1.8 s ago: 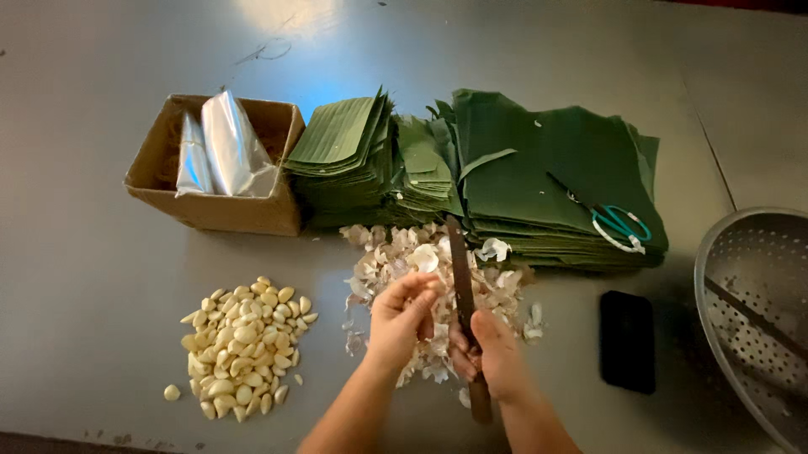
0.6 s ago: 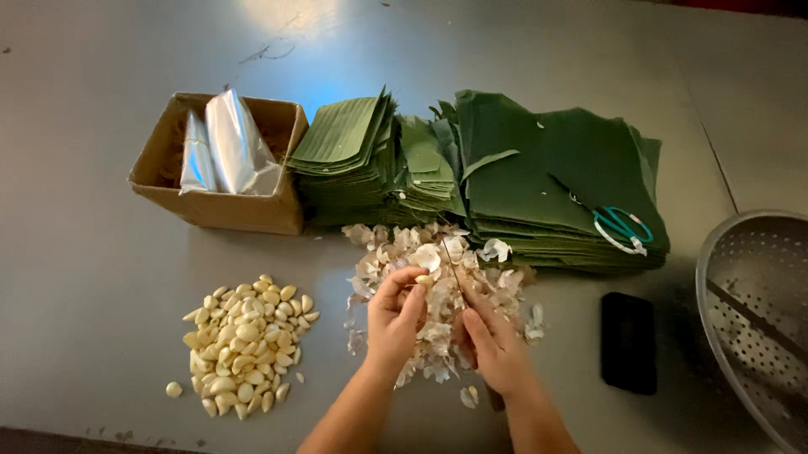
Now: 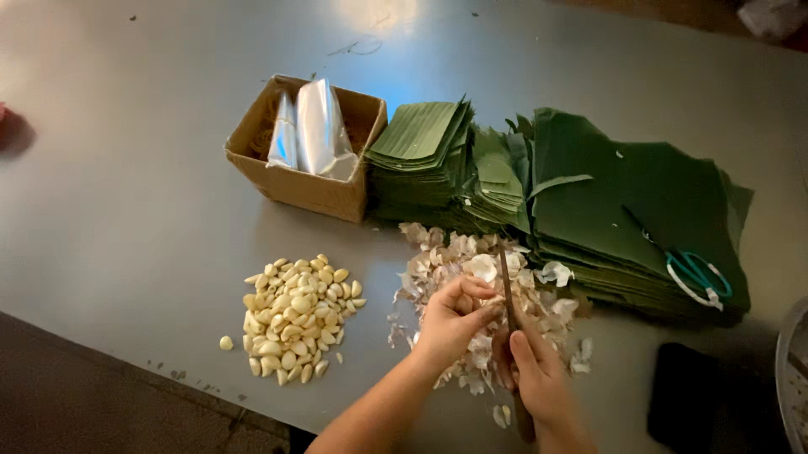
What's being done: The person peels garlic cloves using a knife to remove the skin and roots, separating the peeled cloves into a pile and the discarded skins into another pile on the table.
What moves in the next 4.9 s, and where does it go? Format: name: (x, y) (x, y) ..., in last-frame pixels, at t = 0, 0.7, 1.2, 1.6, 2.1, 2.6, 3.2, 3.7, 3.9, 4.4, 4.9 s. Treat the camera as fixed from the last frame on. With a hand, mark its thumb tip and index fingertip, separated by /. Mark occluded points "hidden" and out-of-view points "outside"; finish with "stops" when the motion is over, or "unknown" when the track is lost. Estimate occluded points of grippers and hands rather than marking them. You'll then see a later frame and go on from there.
knife with dark blade and wooden handle: (514, 335) (512, 338) (523, 330) (497, 332) (493, 321) (508, 328) (534, 311) (524, 314) (522, 323) (537, 345) (537, 345)
garlic clove: (495, 300) (488, 296) (492, 292) (478, 291) (475, 292) (488, 294) (484, 278) hidden hidden hidden hidden
left hand: (497, 309)/(489, 299) (489, 305)/(488, 294) (489, 298)/(488, 291) (475, 286)/(477, 280) (475, 289)/(477, 291) (482, 296)/(485, 291) (487, 286)/(493, 278) (482, 324)/(489, 314) (499, 329)/(501, 311) (363, 310)/(353, 296) (289, 319)/(275, 306)
right hand: (519, 330)/(506, 299) (508, 331)/(503, 296) (530, 320)/(521, 290) (499, 333)/(497, 292) (495, 331)/(498, 296) (519, 328)/(496, 306) (538, 310)/(522, 284) (519, 321)/(540, 300) (512, 327)/(539, 307) (599, 350)/(602, 348) (658, 381)/(691, 371)

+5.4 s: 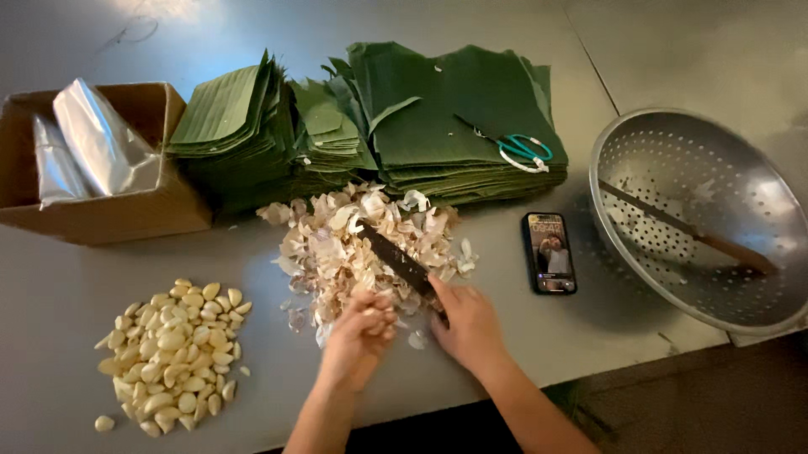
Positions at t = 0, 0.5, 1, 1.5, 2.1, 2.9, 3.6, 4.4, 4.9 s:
knife with dark blade and wooden handle: (422, 284) (414, 292) (397, 313) (397, 306) (410, 309) (412, 315) (415, 315) (424, 298) (398, 309)
garlic clove: hidden (369, 309) (373, 292) (376, 298) (386, 299) (367, 291) stops
left hand: (375, 317)/(373, 298) (365, 298)/(369, 277) (376, 299)/(374, 285) (381, 302)/(376, 293) (386, 308)/(376, 297) (375, 302)/(360, 282) (375, 305)/(365, 290) (362, 303)/(362, 287) (372, 308)/(365, 290)
right hand: (435, 318)/(433, 274) (411, 321)/(403, 301) (404, 326)/(396, 287) (401, 327)/(398, 284) (422, 310)/(411, 340) (402, 319)/(395, 284) (408, 329)/(398, 297) (433, 295)/(422, 333) (404, 314)/(387, 292)

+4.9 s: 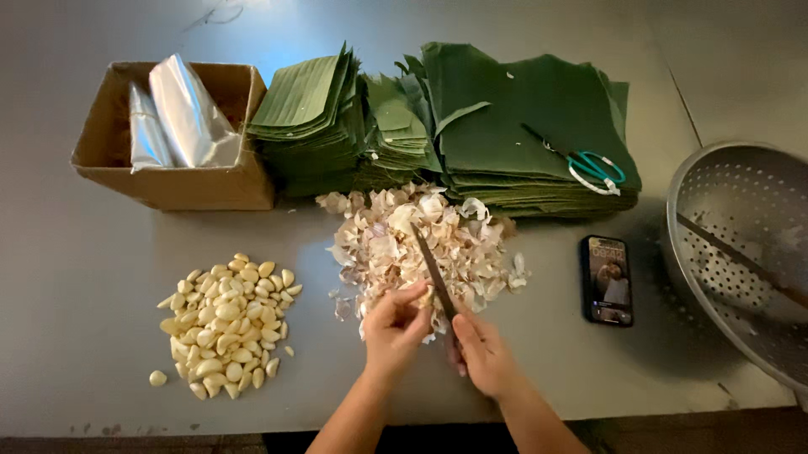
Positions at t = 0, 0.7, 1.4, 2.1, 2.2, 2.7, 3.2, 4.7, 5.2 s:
knife with dark blade and wooden handle: (451, 313) (439, 318) (461, 317) (437, 325) (439, 325) (441, 327) (455, 322) (453, 314) (472, 309)
left hand: (427, 308)/(422, 290) (415, 295)/(423, 286) (431, 303)/(433, 290) (423, 310)/(422, 296) (424, 311)/(420, 295) (424, 316)/(420, 295) (428, 303)/(419, 293) (436, 300)/(438, 289) (427, 299)/(425, 286)
right hand: (459, 318)/(442, 294) (438, 330)/(438, 285) (472, 308)/(464, 352) (438, 338)/(439, 290) (441, 340)/(442, 293) (444, 341)/(436, 296) (466, 314)/(457, 351) (463, 324)/(444, 305) (484, 301)/(455, 322)

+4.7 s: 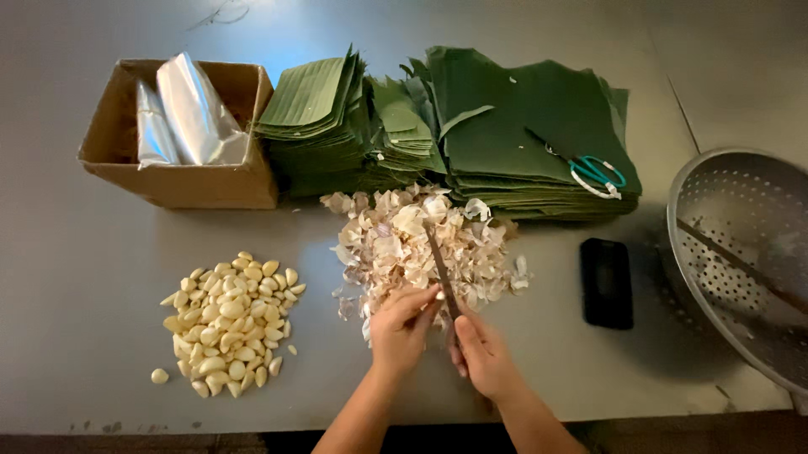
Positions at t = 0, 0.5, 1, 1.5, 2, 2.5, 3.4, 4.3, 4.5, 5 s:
knife with dark blade and wooden handle: (454, 313) (472, 308) (448, 317) (479, 293) (471, 299) (464, 305) (453, 316) (472, 320) (456, 329) (466, 319)
garlic clove: (438, 295) (423, 291) (426, 303) (387, 304) hidden hidden hidden hidden hidden hidden
left hand: (438, 299)/(439, 288) (429, 298)/(426, 286) (428, 310)/(425, 300) (397, 303)/(392, 297) (229, 313)/(209, 299) (342, 313)/(349, 293) (443, 310)/(436, 297) (430, 305)/(429, 292) (434, 308)/(434, 298) (432, 305)/(443, 288)
right hand: (465, 323)/(445, 304) (485, 301)/(456, 321) (459, 328)/(445, 315) (485, 299)/(476, 328) (478, 296)/(458, 294) (470, 311)/(462, 277) (464, 332)/(447, 297) (468, 335)/(459, 292) (458, 343)/(452, 297) (476, 335)/(457, 302)

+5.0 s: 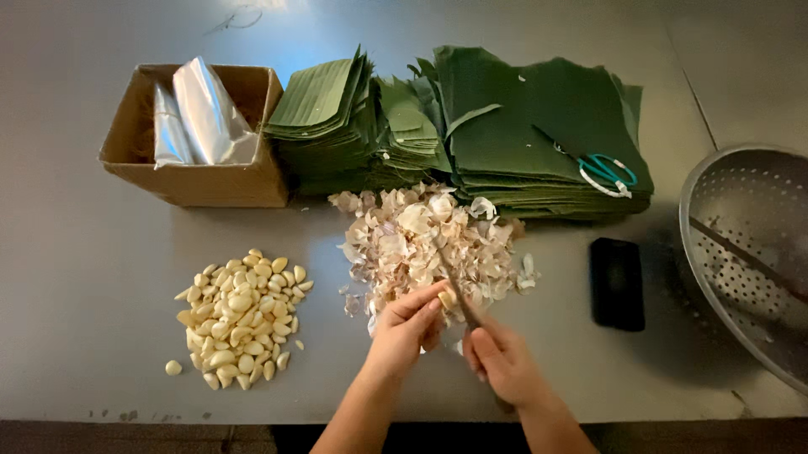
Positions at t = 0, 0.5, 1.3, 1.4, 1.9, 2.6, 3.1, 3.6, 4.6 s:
knife with dark blade and wooden handle: (470, 318) (480, 297) (474, 305) (476, 302) (466, 316) (464, 321) (450, 328) (452, 300) (436, 287)
garlic clove: (446, 298) (383, 290) hidden hidden hidden hidden hidden hidden hidden
garlic clove: hidden hidden hidden (407, 304) (445, 300) (439, 305) hidden hidden (426, 282)
left hand: (436, 303)/(447, 286) (385, 297)/(385, 284) (377, 312)/(367, 300) (411, 312)/(401, 302) (449, 310)/(441, 269) (438, 313)/(438, 295) (435, 314)/(441, 293) (431, 292)/(444, 275) (427, 298)/(424, 274)
right hand: (478, 334)/(461, 301) (484, 304)/(473, 281) (480, 302)/(454, 302) (486, 309)/(477, 275) (470, 330)/(459, 291) (479, 332)/(448, 326) (449, 342)/(455, 290) (452, 315)/(455, 267) (444, 307)/(442, 280)

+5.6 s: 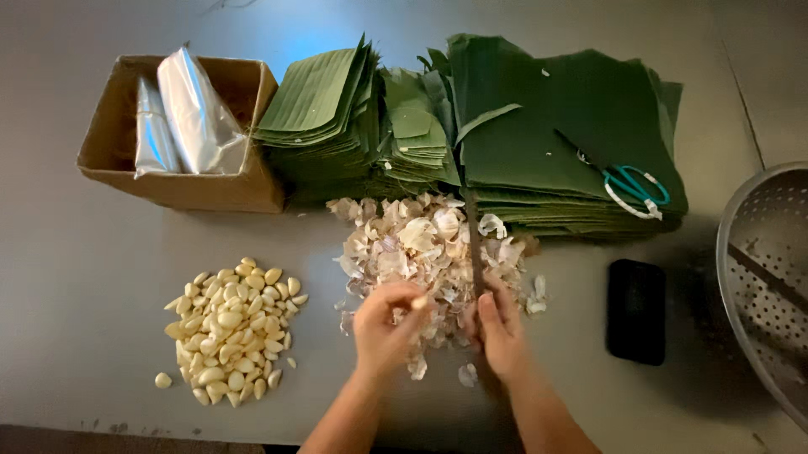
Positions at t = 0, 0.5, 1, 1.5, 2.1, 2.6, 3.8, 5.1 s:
knife with dark blade and wooden handle: (480, 290) (451, 316) (446, 317) (452, 316) (451, 311) (462, 317) (498, 323) (556, 250)
garlic clove: (420, 303) (433, 292) (430, 296) (433, 294) (430, 295) (430, 296) hidden hidden
left hand: (429, 305)/(425, 289) (427, 301)/(428, 285) (432, 306)/(426, 289) (432, 305)/(429, 293) (432, 306)/(430, 297) (424, 304)/(426, 285) (228, 324)/(224, 318) (304, 336)/(301, 313)
right hand: (478, 298)/(461, 293) (457, 326)/(454, 282) (451, 333)/(445, 296) (460, 328)/(448, 295) (459, 327)/(446, 299) (473, 329)/(453, 293) (478, 314)/(472, 278) (575, 251)/(604, 222)

